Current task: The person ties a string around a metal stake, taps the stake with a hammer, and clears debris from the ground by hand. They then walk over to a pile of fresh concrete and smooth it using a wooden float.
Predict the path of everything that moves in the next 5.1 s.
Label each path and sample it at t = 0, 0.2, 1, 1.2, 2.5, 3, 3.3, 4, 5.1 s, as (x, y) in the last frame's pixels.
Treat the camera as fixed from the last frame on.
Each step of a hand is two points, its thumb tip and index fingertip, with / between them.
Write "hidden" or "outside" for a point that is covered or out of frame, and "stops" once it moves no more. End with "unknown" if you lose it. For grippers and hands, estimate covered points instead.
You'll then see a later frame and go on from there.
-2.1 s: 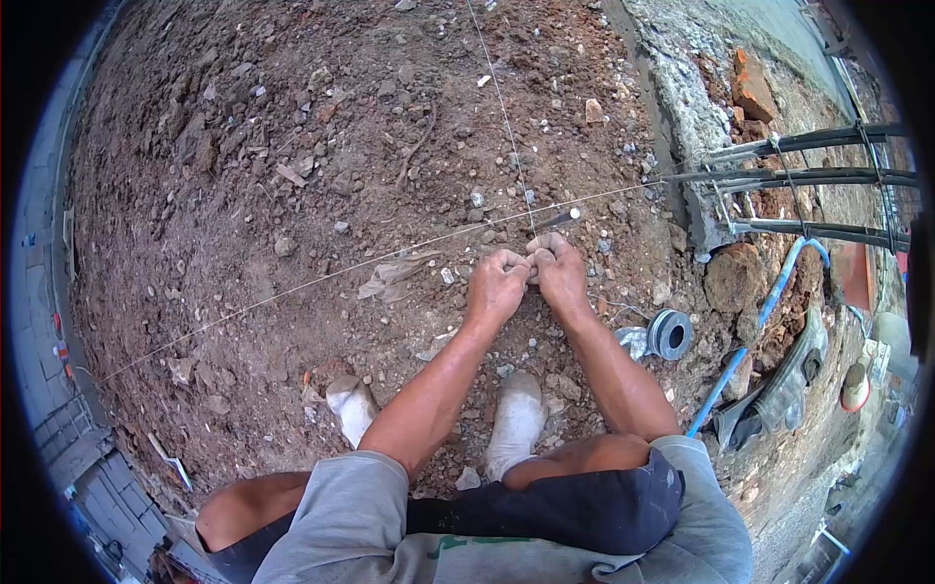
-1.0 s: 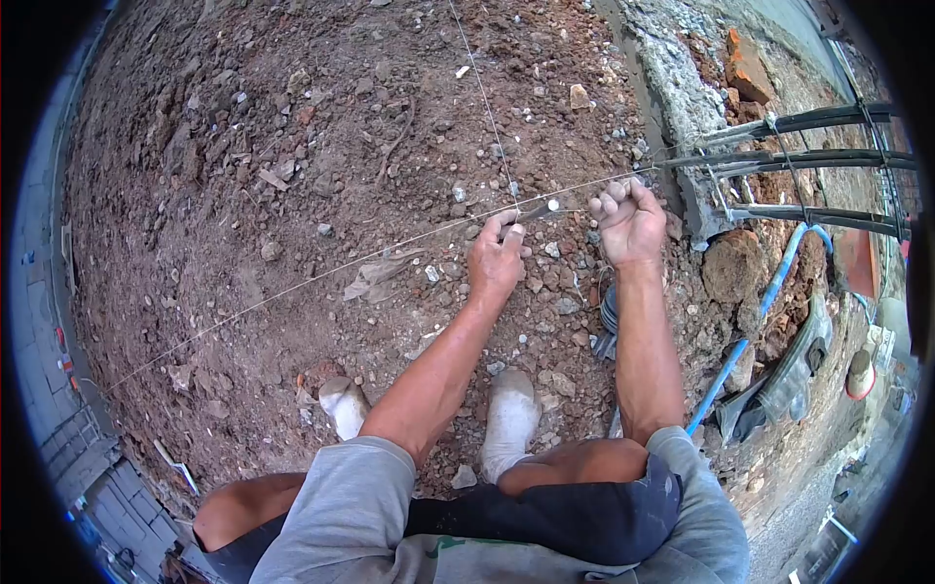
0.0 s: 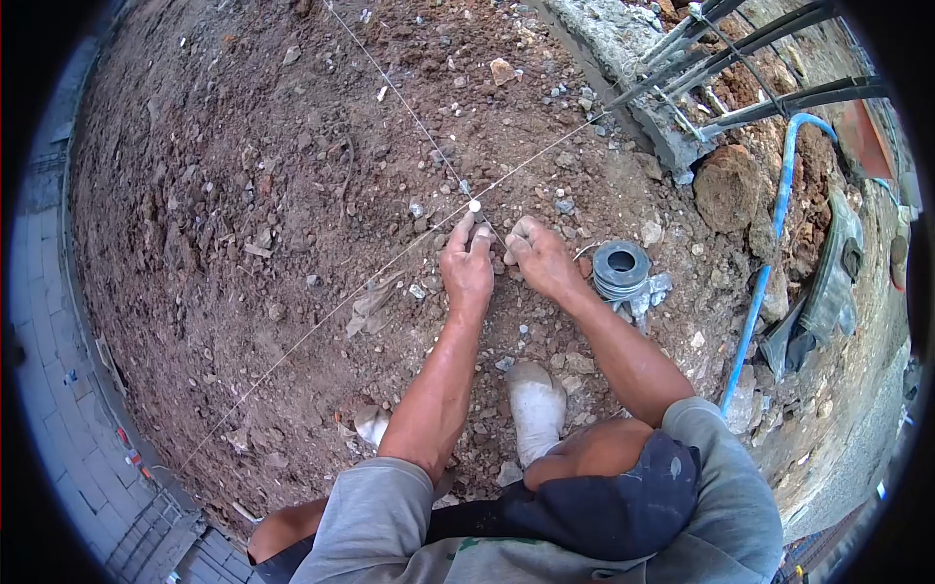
metal stake: (475, 219) (474, 219) (474, 221) (473, 201) (547, 230) (556, 288) (583, 273) (590, 285) (551, 248)
claw hammer: (640, 304) (640, 304) (640, 304) (640, 304) (640, 304) (640, 304) (640, 304) (640, 304) (701, 369)
thin white string: (492, 229) (491, 231) (494, 237) (494, 230) (517, 233) (513, 250) (525, 241) (528, 254) (509, 233)
left hand: (482, 230)/(474, 213) (482, 233)/(470, 218) (487, 224)/(481, 220) (488, 216)/(480, 213) (527, 267)/(536, 244) (527, 258)/(547, 254) (536, 255)/(553, 256) (537, 263)/(554, 270) (518, 255)/(536, 267)
right hand: (511, 239)/(517, 246) (509, 245)/(513, 251) (508, 248)/(514, 255) (506, 241)/(513, 249) (541, 271)/(548, 253) (543, 307)/(548, 290) (562, 300)/(567, 287) (574, 317)/(574, 301) (704, 422)/(700, 438)

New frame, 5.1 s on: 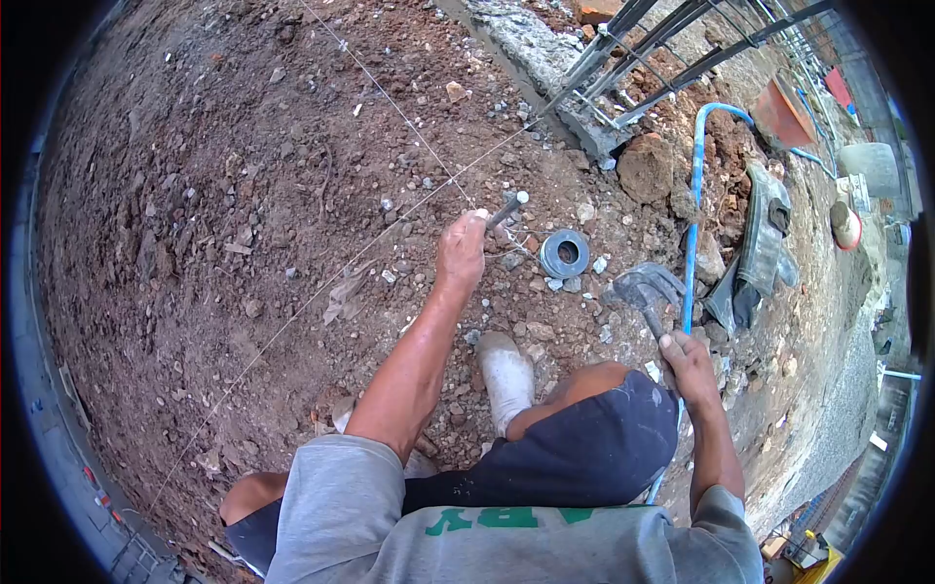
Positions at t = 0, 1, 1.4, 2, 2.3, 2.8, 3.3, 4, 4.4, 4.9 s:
claw hammer: (649, 304) (605, 226) (698, 239) (598, 236) (810, 199) (781, 162) (687, 166) (908, 301) (708, 163) (620, 197)
right hand: (663, 338)/(665, 359) (631, 283)/(634, 289) (661, 304)/(655, 285) (612, 283)/(621, 287) (794, 282)/(729, 267) (778, 242)/(722, 254) (712, 247)/(673, 290) unknown

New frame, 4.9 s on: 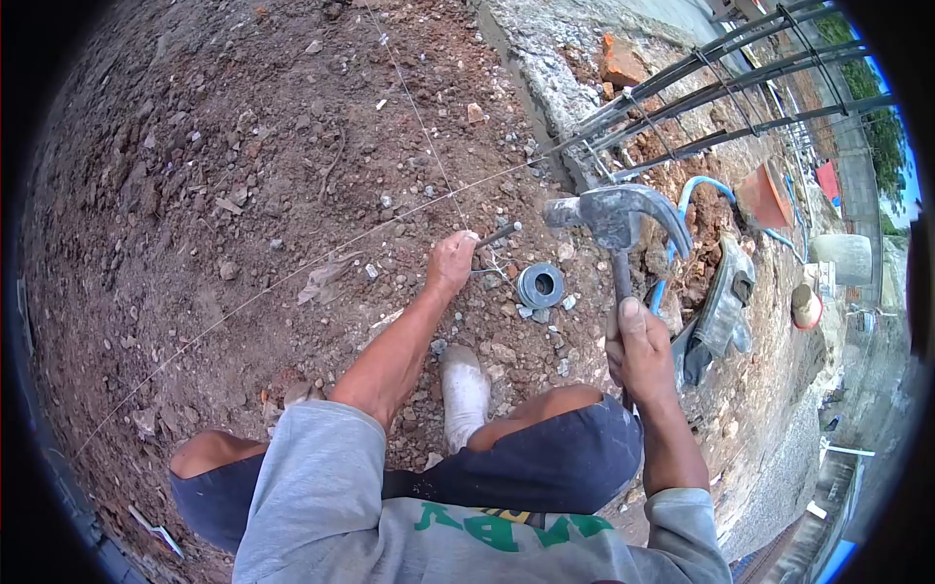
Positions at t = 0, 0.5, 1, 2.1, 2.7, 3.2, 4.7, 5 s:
metal stake: (495, 237) (492, 239) (492, 236) (472, 247) stops
claw hammer: (618, 238) (577, 242) (559, 259) (540, 248) (538, 240) (533, 247) (552, 244) (536, 244)
left hand: (472, 236)/(473, 244) (467, 236)/(468, 238) (470, 244)/(468, 243) (462, 246)/(467, 250) (462, 237)/(452, 231) (462, 235)/(453, 230) (463, 246)/(454, 240) (463, 245)/(455, 241)
right hand: (628, 301)/(611, 338) (594, 289)/(588, 315) (572, 305)/(575, 323) (573, 302)/(581, 315) (558, 294)/(557, 316) (556, 295)/(560, 321) (559, 288)/(560, 298) (559, 294)/(559, 307)

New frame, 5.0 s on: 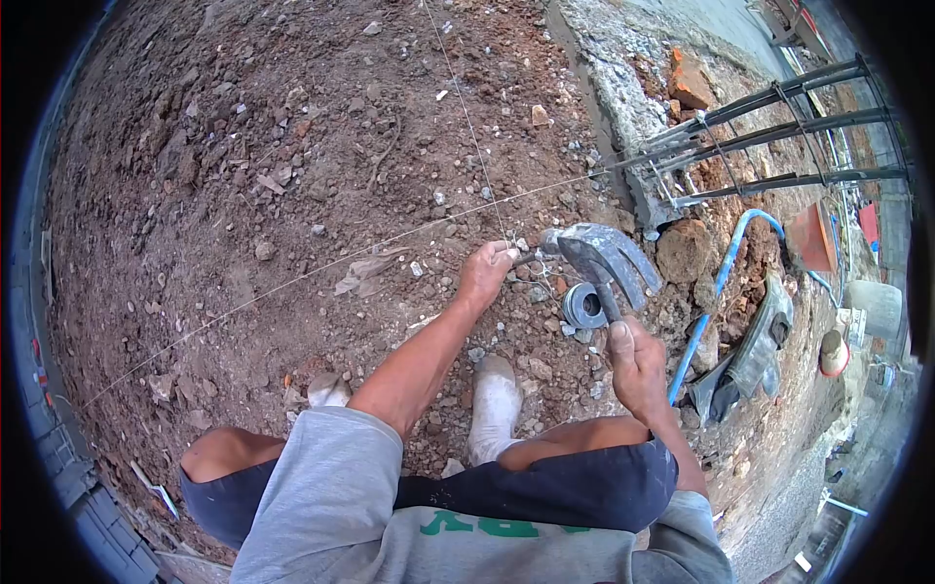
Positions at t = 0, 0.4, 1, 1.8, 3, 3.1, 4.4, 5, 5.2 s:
claw hammer: (598, 272) (582, 282) (648, 294) (632, 271) (624, 265) (624, 265) (624, 265) hidden hidden
left hand: (515, 254)/(507, 248) (514, 252)/(506, 245) (506, 240)/(502, 235) (487, 224)/(490, 231) (459, 300)/(464, 304) (446, 336)/(453, 334) (108, 497)/(120, 497) (150, 417)/(142, 398) (147, 419)/(141, 403)
right hand: (614, 328)/(610, 339) (603, 326)/(602, 335) (645, 331)/(631, 354) (635, 308)/(646, 306) (557, 301)/(583, 266) (539, 372)/(546, 353) (117, 245)/(140, 221) (156, 405)/(148, 377) (145, 402)/(144, 386)

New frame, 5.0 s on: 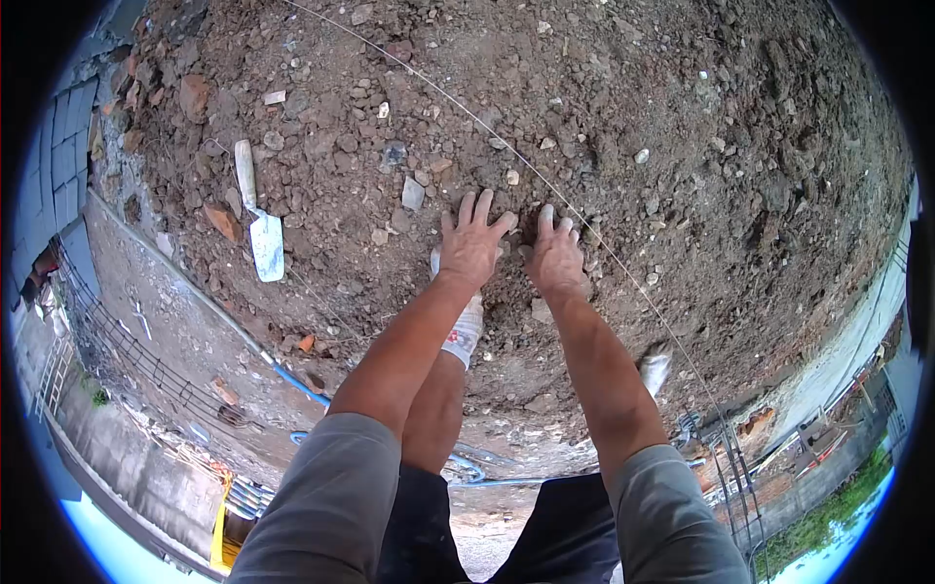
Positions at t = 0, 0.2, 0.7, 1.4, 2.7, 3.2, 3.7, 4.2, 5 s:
brown lump of rubble: hidden hidden hidden hidden (410, 46) (425, 28) hidden hidden hidden
small dark stone: hidden hidden hidden hidden (267, 231) (223, 169) (164, 3) hidden hidden
left hand: (496, 249)/(510, 214) (485, 242)/(500, 217) (395, 148)/(369, 113) (431, 113)/(410, 97) (277, 217)/(276, 226) (230, 145)/(239, 161) outside/(181, 1) unknown
right hand: (528, 255)/(551, 213) (548, 269)/(560, 242) (552, 146)/(538, 121) (553, 144)/(551, 119) (401, 58)/(405, 44) outside/(443, 5) unknown

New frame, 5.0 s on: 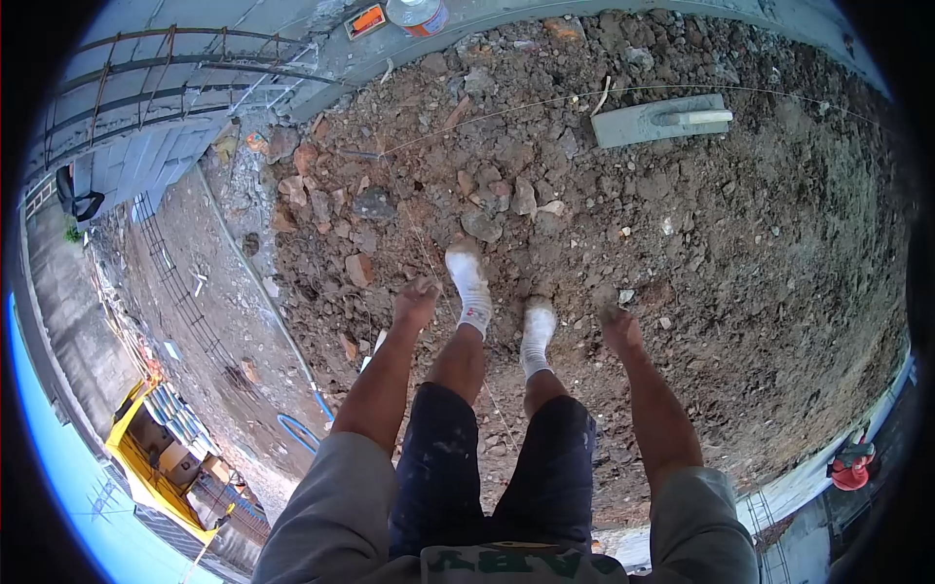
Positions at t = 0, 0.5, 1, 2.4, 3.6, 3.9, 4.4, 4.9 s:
wooden float: (660, 120) (660, 120) (660, 120) (469, 482) (757, 475) (801, 483) (831, 477) (850, 459)
left hand: (438, 287)/(431, 283) (450, 227)/(445, 223) (383, 148)/(379, 147) (570, 25)/(553, 25) (897, 297)/(891, 280) unknown
right hand: (602, 313)/(603, 319) (605, 245)/(610, 253) (592, 169)/(593, 177) (484, 515)/(457, 517) (777, 490)/(765, 495) (817, 495)/(811, 499) (841, 482)/(835, 485) (860, 463)/(857, 465)

